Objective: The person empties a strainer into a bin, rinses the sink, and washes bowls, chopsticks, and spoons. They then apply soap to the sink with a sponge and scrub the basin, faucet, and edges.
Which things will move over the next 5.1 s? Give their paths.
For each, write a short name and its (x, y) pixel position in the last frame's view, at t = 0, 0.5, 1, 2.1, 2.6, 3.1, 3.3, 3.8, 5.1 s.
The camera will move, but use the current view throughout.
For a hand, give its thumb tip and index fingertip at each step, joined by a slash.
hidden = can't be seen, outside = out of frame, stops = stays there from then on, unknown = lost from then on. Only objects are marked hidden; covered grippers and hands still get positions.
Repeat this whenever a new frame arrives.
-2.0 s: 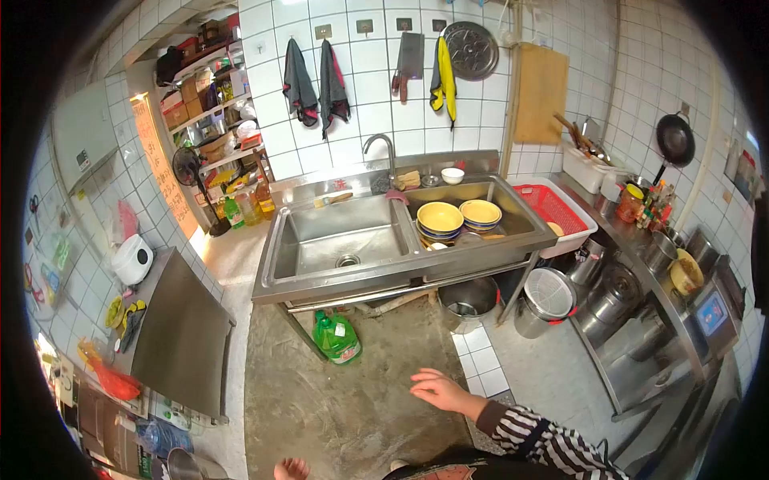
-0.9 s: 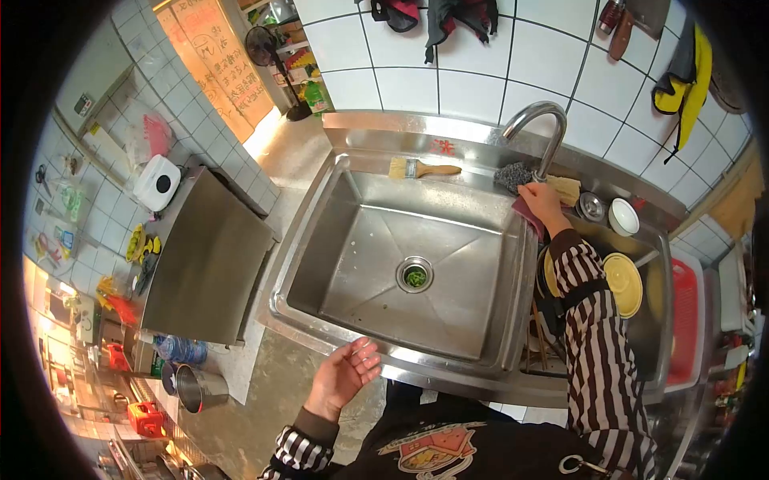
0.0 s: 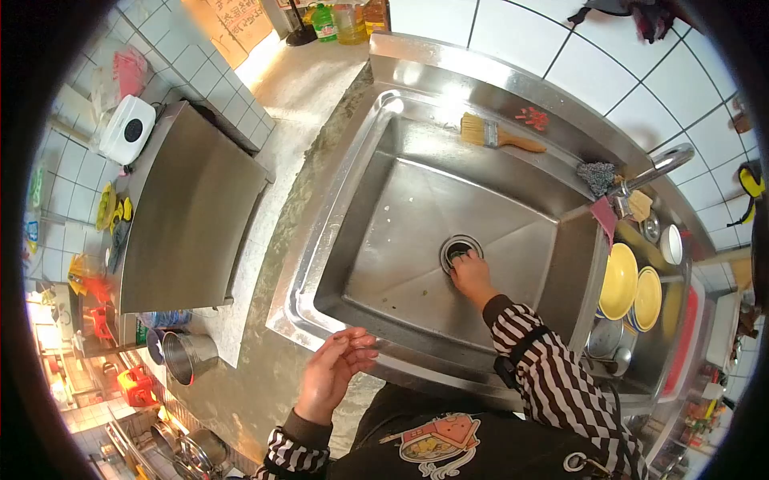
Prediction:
metal sink strainer basket: (459, 252) (461, 252) (461, 256) hidden outside outside outside outside outside
left hand: (342, 339)/(360, 332) (341, 348)/(355, 342) (358, 322)/(357, 312) unknown
right hand: (454, 273)/(457, 269) (444, 266)/(443, 263) (445, 296)/(431, 278) unknown

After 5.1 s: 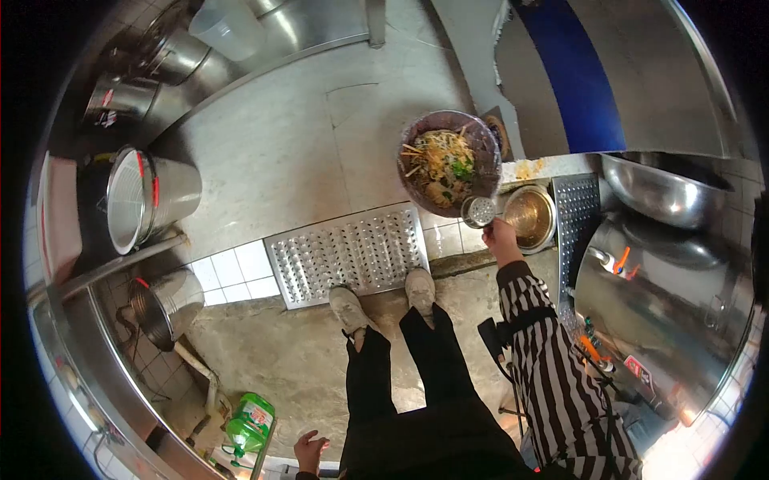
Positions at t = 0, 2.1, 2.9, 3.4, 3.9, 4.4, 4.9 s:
metal sink strainer basket: (479, 211) hidden outside (182, 454) stops

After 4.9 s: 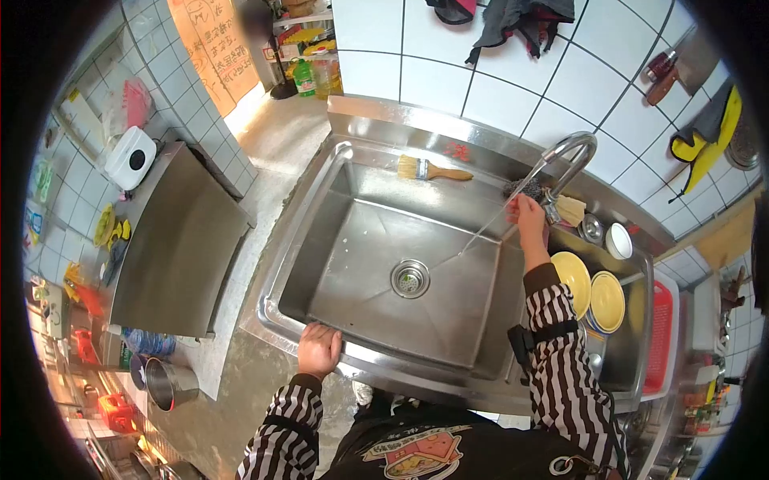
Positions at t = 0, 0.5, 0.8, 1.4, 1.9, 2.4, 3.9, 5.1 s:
right hand: (520, 196)/(514, 197) (490, 190)/(483, 194) (498, 195)/(492, 194) (539, 160)/(536, 151) (532, 157)/(520, 161) (505, 187)/(509, 198) (506, 185)/(500, 188) (514, 161)/(508, 156)

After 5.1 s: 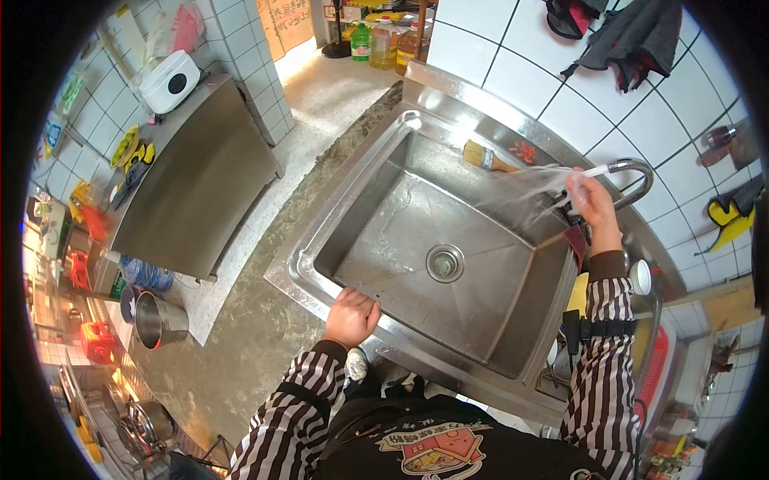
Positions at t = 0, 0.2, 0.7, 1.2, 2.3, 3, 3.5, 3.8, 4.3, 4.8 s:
round metal drain stopper: (621, 259) (621, 259) (621, 259) (621, 259) (621, 259) (621, 259) (621, 259) (621, 259) (618, 256) (582, 277)
right hand: (580, 177)/(574, 171) (573, 178)/(568, 172) (554, 183)/(550, 178) (512, 179)/(509, 178) (528, 222)/(522, 221) (592, 251)/(591, 257) (591, 231)/(589, 231) (610, 260)/(607, 260) (620, 259)/(622, 254) (585, 276)/(585, 269)

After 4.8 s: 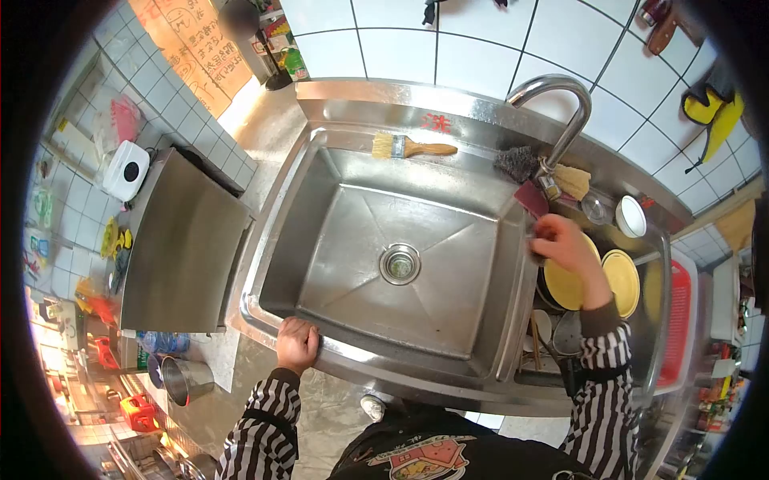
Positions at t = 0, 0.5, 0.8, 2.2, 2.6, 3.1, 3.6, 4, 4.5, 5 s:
round metal drain stopper: (532, 245) (428, 241) (417, 248) (374, 292) (405, 250) (396, 264) stops
right hand: (537, 242)/(538, 232) (426, 241)/(431, 242) (414, 248)/(420, 249) (380, 288)/(378, 282) (410, 253)/(411, 240) (400, 267)/(398, 259) (434, 226)/(435, 226) (542, 182)/(547, 179) (557, 184)/(559, 180) (574, 186)/(570, 183)

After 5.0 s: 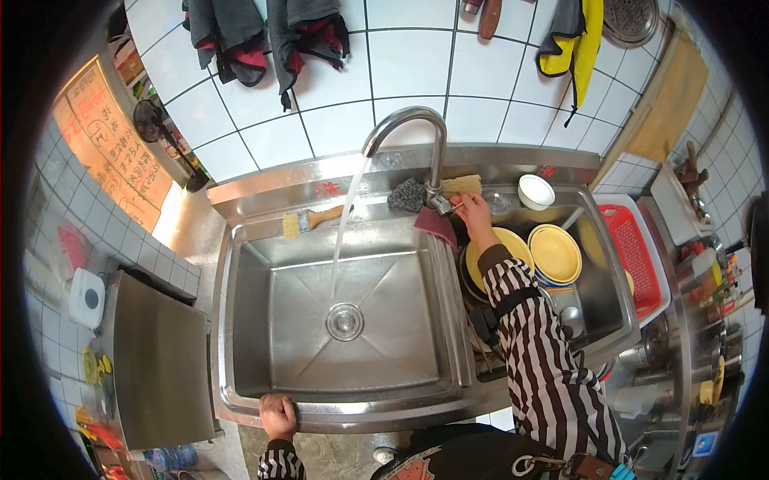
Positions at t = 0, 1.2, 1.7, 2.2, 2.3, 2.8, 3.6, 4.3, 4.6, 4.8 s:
stack of large yellow and blue bowls: (505, 256) (505, 256) (505, 256) (495, 264) (496, 264) (514, 277) (357, 310) (342, 313) stops
left hand: (285, 399)/(288, 402) (285, 399)/(286, 404) (286, 399)/(287, 404) (284, 399)/(285, 404) (285, 400)/(286, 404) (287, 399)/(286, 403) (279, 401)/(264, 385) (282, 403)/(275, 388) stops
right hand: (463, 193)/(460, 192) (449, 163)/(438, 170) (525, 288)/(524, 297) (513, 294)/(512, 286) (513, 287)/(511, 283) (540, 296)/(537, 294) (379, 326)/(379, 325) (507, 277)/(496, 280) (564, 277)/(558, 284) (557, 275)/(552, 277)

